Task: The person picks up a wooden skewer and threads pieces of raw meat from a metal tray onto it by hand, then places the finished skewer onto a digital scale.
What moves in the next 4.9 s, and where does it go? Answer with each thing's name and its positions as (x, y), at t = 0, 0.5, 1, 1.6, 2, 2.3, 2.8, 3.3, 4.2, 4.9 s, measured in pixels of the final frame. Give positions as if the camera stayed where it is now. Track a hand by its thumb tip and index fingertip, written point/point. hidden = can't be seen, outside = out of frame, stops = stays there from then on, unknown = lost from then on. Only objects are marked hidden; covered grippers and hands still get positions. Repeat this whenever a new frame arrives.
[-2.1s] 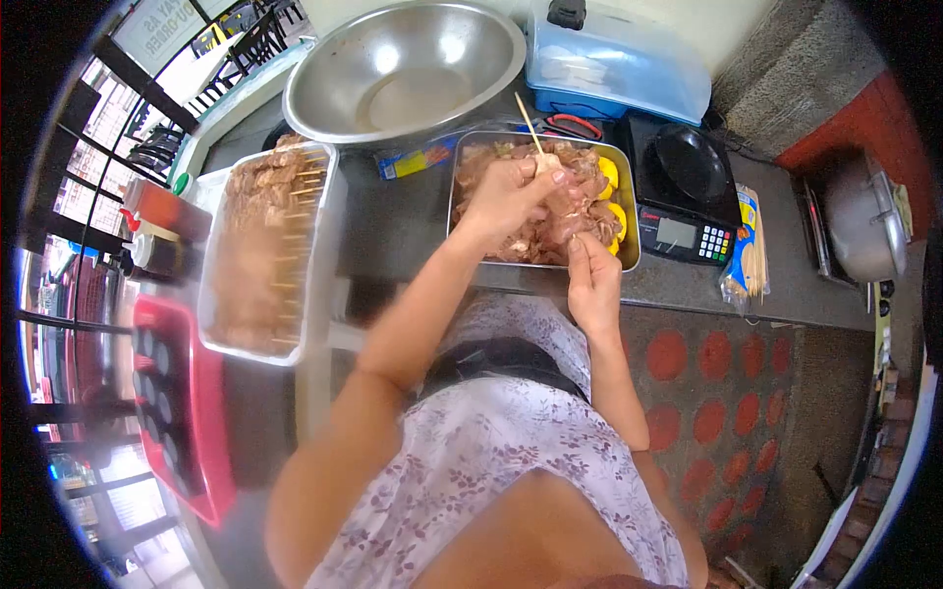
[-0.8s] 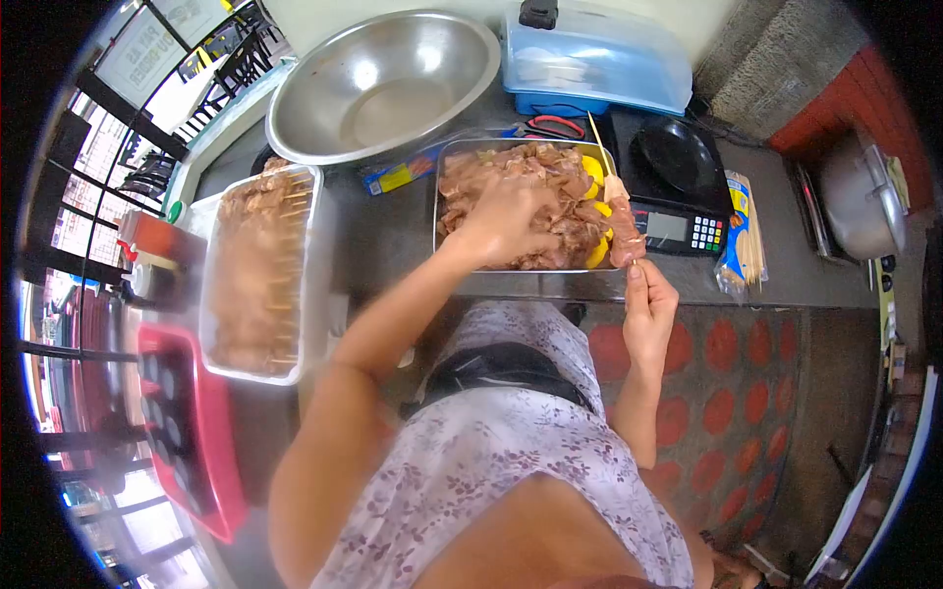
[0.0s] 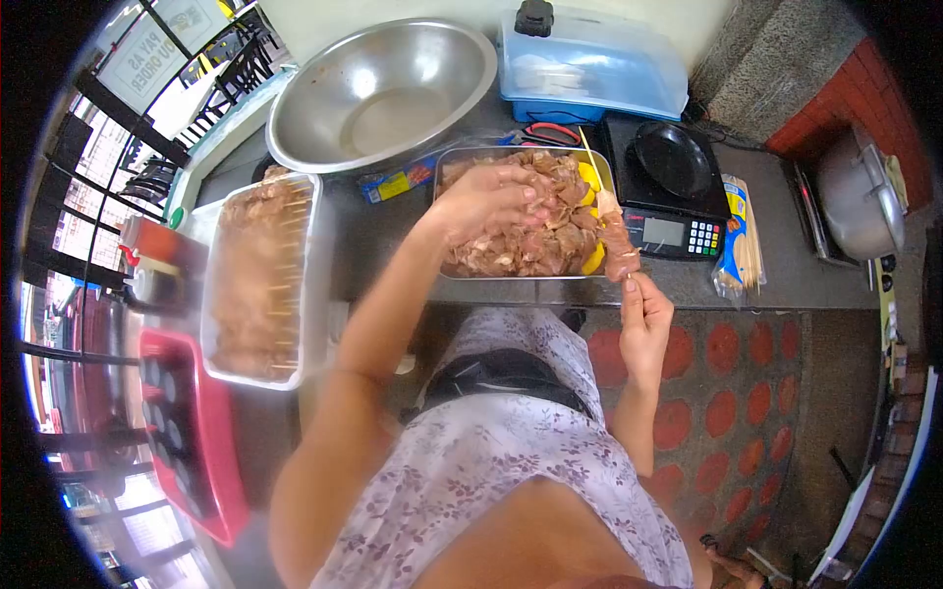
wooden skewer with meat: (613, 225) (624, 227) (634, 229) (647, 232) (624, 232) (621, 232) (612, 235) (579, 253) (572, 258) (569, 259)
small pink raw meat piece: hidden hidden hidden (582, 198) (547, 190) (548, 170) (532, 168) (521, 166) stops
left hand: (534, 186)/(541, 185) (526, 187)/(522, 182) (519, 210)/(526, 193) (588, 201)/(582, 200) (555, 173)/(560, 170) (549, 168)/(561, 156) (536, 171)/(545, 157) (523, 153)/(528, 147) (515, 156)/(518, 150) (517, 157)/(519, 155)

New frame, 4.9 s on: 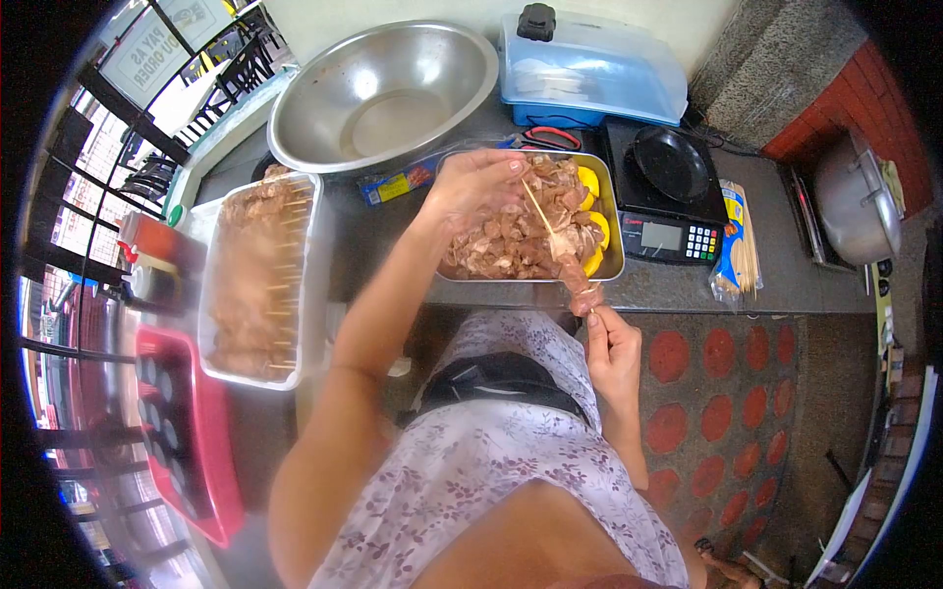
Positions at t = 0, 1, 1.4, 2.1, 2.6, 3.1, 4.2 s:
wooden skewer with meat: (569, 262) (565, 261) (560, 259) (541, 214) (544, 211) (544, 216) (534, 201)
small pink raw meat piece: (516, 172) (516, 176) (516, 168) (525, 133) (527, 131) (529, 143) (514, 130)
left hand: (519, 160)/(520, 158) (521, 165)/(519, 167) (509, 147)/(523, 155) (518, 114)/(529, 114) (517, 105)/(540, 126) (529, 123)/(549, 146) (508, 106)/(533, 124)
right hand: (592, 314)/(583, 314) (589, 313)/(581, 313) (580, 309)/(571, 307) (546, 206)/(549, 188) (533, 182)/(528, 173) (536, 188)/(533, 175) (556, 238)/(545, 234)

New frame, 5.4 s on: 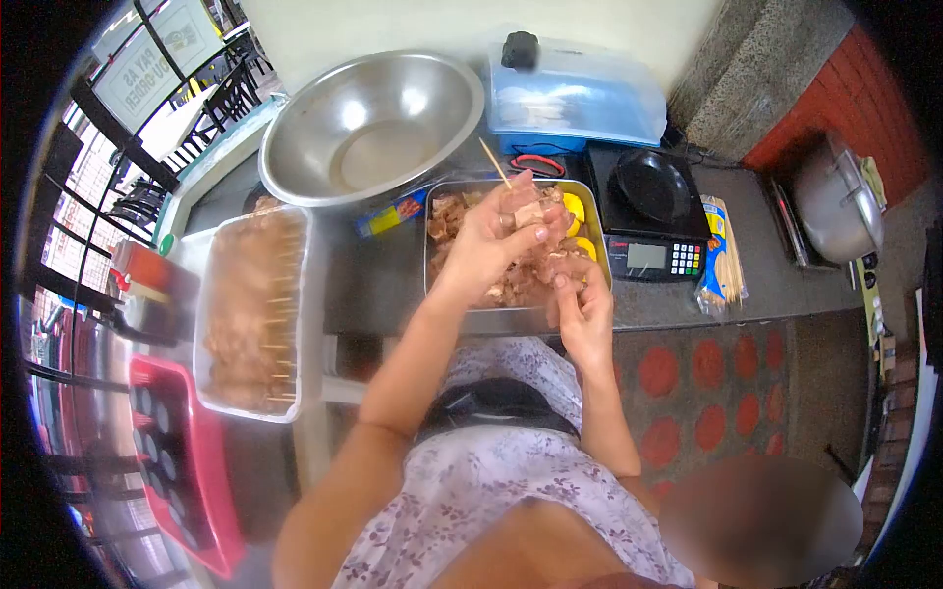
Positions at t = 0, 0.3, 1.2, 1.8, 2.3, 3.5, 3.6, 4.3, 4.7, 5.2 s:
left hand: (541, 214)/(535, 179) (554, 215)/(539, 168) (550, 233)/(549, 223) (535, 221)/(537, 203) (513, 192)/(528, 203) (519, 194)/(545, 207) (515, 200)/(540, 206) (515, 200)/(542, 206) (531, 220)/(549, 231) (527, 216)/(544, 224)
right hand: (562, 271)/(552, 264) (560, 271)/(552, 278) (558, 279)/(553, 276) (560, 276)/(554, 275) (549, 285)/(541, 284) (545, 281)/(536, 278) stops

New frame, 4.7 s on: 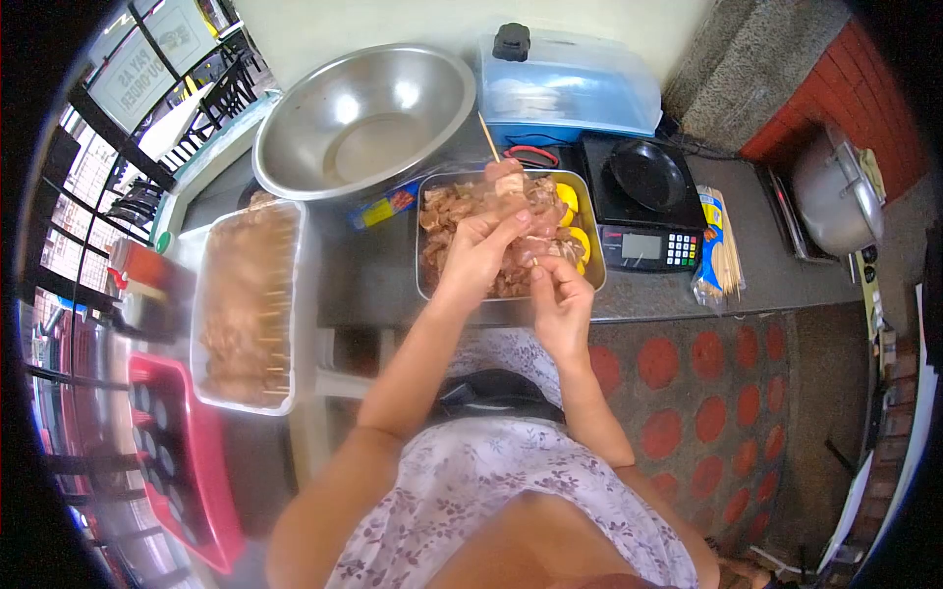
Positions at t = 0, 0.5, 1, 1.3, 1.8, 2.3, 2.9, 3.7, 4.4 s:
wooden skewer with meat: (517, 206) (516, 211) (524, 199) (522, 204) (522, 205) (524, 213) (543, 222) (533, 235) (637, 238)
small pink raw meat piece: (502, 169) (500, 173) (511, 157) (505, 165) (509, 165) (507, 179) (524, 193) (510, 210) (629, 211)
left hand: (521, 209)/(540, 220) (517, 206)/(535, 214) (543, 250)/(556, 245) (539, 235)/(553, 230) (530, 225)/(545, 221) (525, 204)/(529, 200) (553, 224)/(549, 188) (543, 249)/(542, 222) (543, 198)/(551, 187)
right hand: (533, 264)/(527, 261) (532, 264)/(525, 263) (541, 254)/(532, 257) (538, 256)/(529, 254) (537, 261)/(529, 255) (549, 264)/(540, 260) (567, 265)/(565, 263) (568, 274)/(567, 274) (653, 283)/(646, 281)

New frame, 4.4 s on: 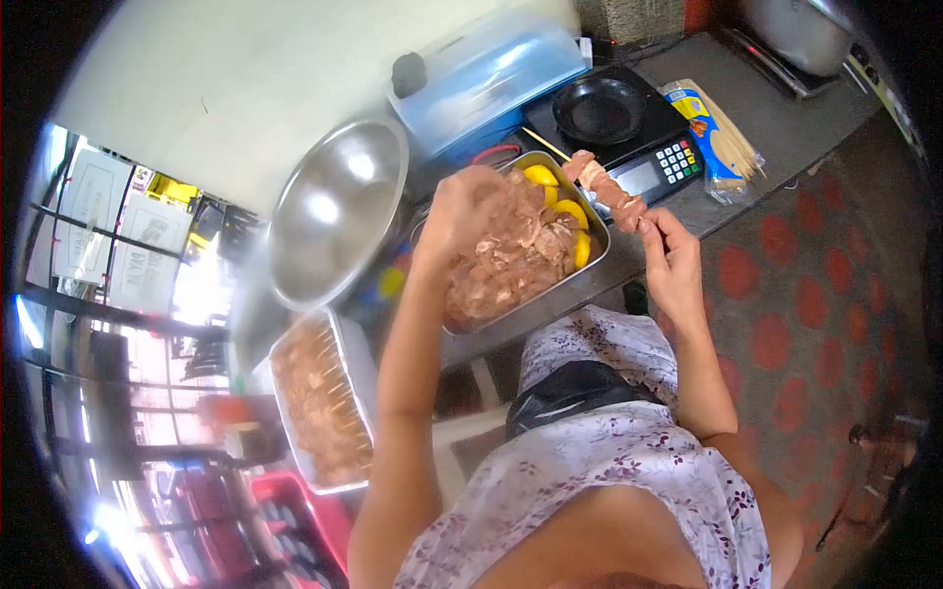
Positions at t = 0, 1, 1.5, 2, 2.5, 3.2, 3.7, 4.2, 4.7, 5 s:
wooden skewer with meat: (603, 186) (637, 217) (600, 242) (590, 249) (629, 225) (626, 228) (603, 241) (573, 255) (562, 262) (555, 270)
small pink raw meat piece: (579, 165) (615, 196) (580, 227) (568, 234) (609, 204) (607, 209) (581, 225) (554, 241) (545, 249) (537, 257)
raw meat chunk: hidden hidden hidden hidden hidden (520, 201) (508, 196) (483, 204) (479, 217) (474, 216)
left hand: (502, 198)/(504, 184) (539, 203)/(542, 197) (505, 212)/(508, 193) (490, 214)/(488, 195) (505, 223)/(502, 211) (515, 194)/(514, 190) (499, 210)/(505, 196) (484, 210)/(469, 184) (456, 211)/(473, 192) (460, 214)/(470, 194)
right hand: (643, 220)/(637, 221) (674, 248)/(668, 253) (644, 270)/(638, 279) (636, 277)/(630, 283) (667, 257)/(659, 261) (666, 261)/(658, 267) (647, 272)/(638, 277) (622, 282)/(617, 291) (610, 296)/(604, 299) (603, 301)/(597, 301)

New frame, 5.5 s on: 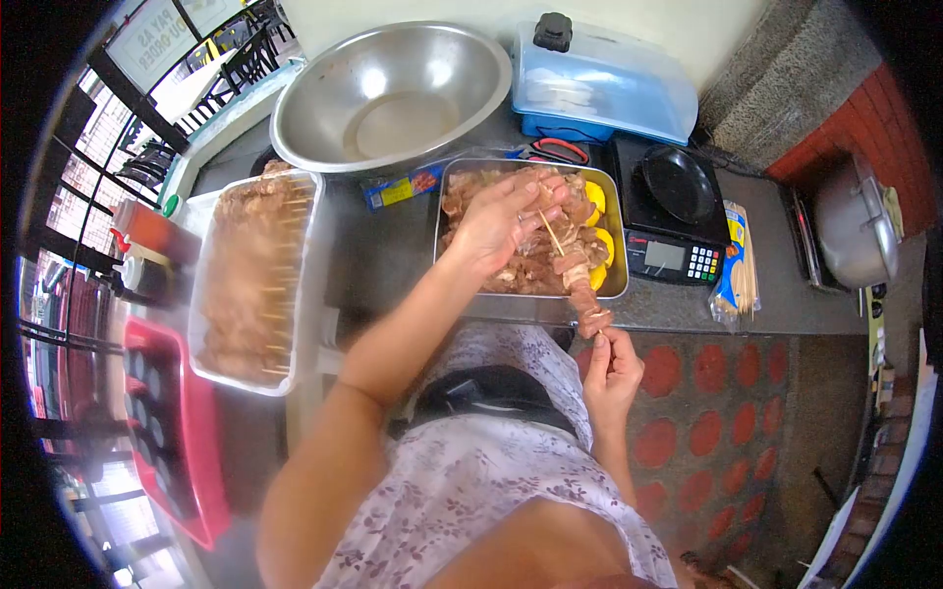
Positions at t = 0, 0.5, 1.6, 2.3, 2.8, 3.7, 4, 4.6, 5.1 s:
wooden skewer with meat: (578, 286) (574, 282) (564, 282) (553, 282) (537, 269) (540, 238) (536, 234) (531, 250) (528, 245)
small pink raw meat piece: (569, 262) (566, 257) (556, 257) (546, 256) hidden hidden hidden hidden hidden
raw meat chunk: (545, 193) (549, 194) (546, 200) (542, 203) (539, 170) (533, 173) (527, 179) (525, 188) (530, 198)
left hand: (536, 182)/(550, 172) (538, 186)/(548, 174) (527, 181)/(545, 179) (524, 180)/(544, 182) (522, 155)/(545, 154) (524, 162)/(542, 162) (520, 167)/(538, 170) (507, 173)/(533, 179) (518, 180)/(544, 186)
right hand: (603, 334)/(595, 332) (595, 329)/(588, 328) (582, 328)/(575, 328) (571, 327)/(561, 327) (545, 237)/(540, 228) (540, 216)/(537, 213) (534, 215)/(533, 209) (533, 212)/(531, 220) (528, 229)/(524, 235)

